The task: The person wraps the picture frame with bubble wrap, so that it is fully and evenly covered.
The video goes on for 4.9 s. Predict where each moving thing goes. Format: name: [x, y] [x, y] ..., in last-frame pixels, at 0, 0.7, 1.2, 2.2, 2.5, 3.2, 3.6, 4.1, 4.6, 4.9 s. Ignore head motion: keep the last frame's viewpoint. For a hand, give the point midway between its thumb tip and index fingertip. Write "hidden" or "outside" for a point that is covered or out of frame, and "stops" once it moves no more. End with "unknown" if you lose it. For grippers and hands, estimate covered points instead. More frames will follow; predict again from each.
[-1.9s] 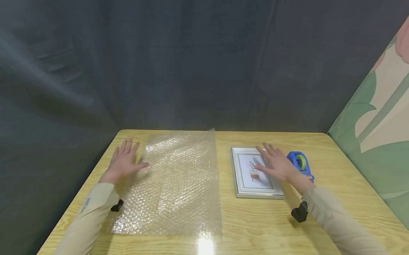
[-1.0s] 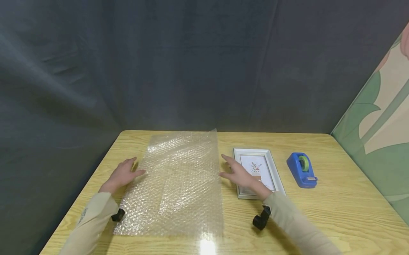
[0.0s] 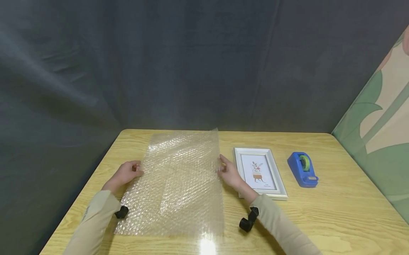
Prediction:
clear bubble wrap sheet: [180, 180] [183, 180] [182, 181] [180, 180] [189, 177] [180, 180] stops
left hand: [147, 168] [152, 156] [152, 156] [134, 179] [145, 168] [134, 179] [134, 179] [133, 172] [170, 154] [203, 152]
right hand: [224, 163] [228, 168] [228, 174] [229, 164] [238, 164] [229, 168] [229, 168] [230, 164] [253, 159] [273, 160]

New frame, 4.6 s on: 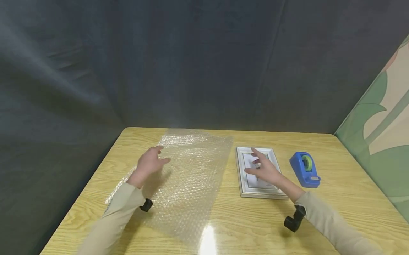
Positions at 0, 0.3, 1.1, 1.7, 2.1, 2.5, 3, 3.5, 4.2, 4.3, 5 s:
white picture frame: [261, 172] [261, 172] [261, 172] [262, 172] [261, 172] [262, 172] [264, 171] [254, 160] [218, 152] [212, 152] [190, 158]
left hand: [171, 153] [203, 151] [246, 168] [247, 172] [247, 172] [248, 171] [248, 169] [237, 159] [202, 154] [196, 154] [175, 158]
right hand: [253, 159] [273, 159] [283, 169] [282, 172] [282, 171] [283, 171] [287, 170] [277, 161] [244, 155] [238, 155] [214, 161]

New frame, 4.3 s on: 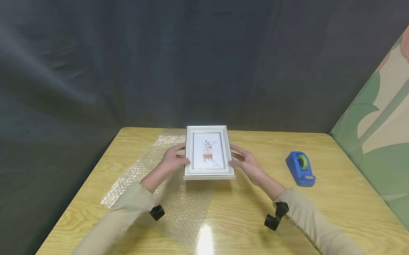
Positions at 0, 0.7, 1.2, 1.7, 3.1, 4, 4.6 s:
white picture frame: [208, 152] [186, 157] [178, 160] [177, 165] [179, 164] stops
left hand: [193, 153] [172, 158] [164, 161] [163, 167] [166, 175] [167, 174] [165, 169]
right hand: [234, 154] [210, 161] [201, 164] [199, 167] [200, 176] [202, 175] [203, 189]

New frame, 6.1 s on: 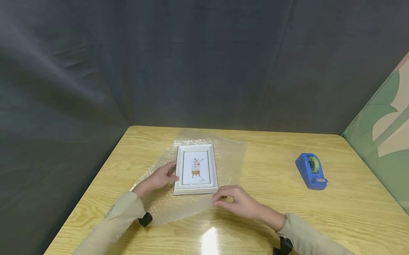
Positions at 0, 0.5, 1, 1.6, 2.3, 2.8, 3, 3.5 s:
clear bubble wrap sheet: [193, 179] [202, 181] [202, 178] [202, 177] [202, 176] [205, 176] stops
white picture frame: [196, 169] [204, 175] [204, 175] [204, 175] [204, 174] [207, 175] stops
left hand: [183, 170] [192, 177] [181, 164] [187, 167] [193, 172] [196, 173] stops
right hand: [217, 204] [221, 190] [222, 172] [223, 171] [224, 172] [228, 170] [230, 170] [232, 142]

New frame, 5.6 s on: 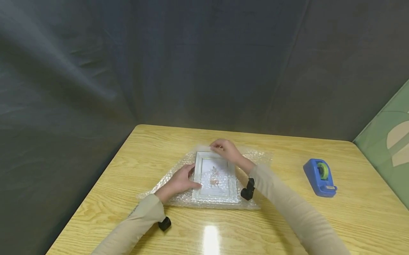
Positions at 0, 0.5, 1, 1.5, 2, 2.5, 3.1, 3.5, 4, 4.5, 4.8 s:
left hand: [205, 174] [205, 174] [204, 174] [203, 173] [211, 172] stops
right hand: [215, 148] [216, 161] [216, 166] [216, 170] [216, 170] [227, 161] [276, 151] [276, 154] [270, 154] [250, 146] [233, 149]

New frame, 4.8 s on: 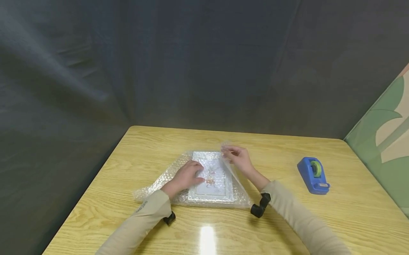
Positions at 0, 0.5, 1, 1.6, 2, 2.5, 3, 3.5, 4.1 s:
right hand: [228, 149] [217, 161] [212, 166] [210, 168] [214, 166] [236, 161] [224, 163] [222, 167] [221, 168]

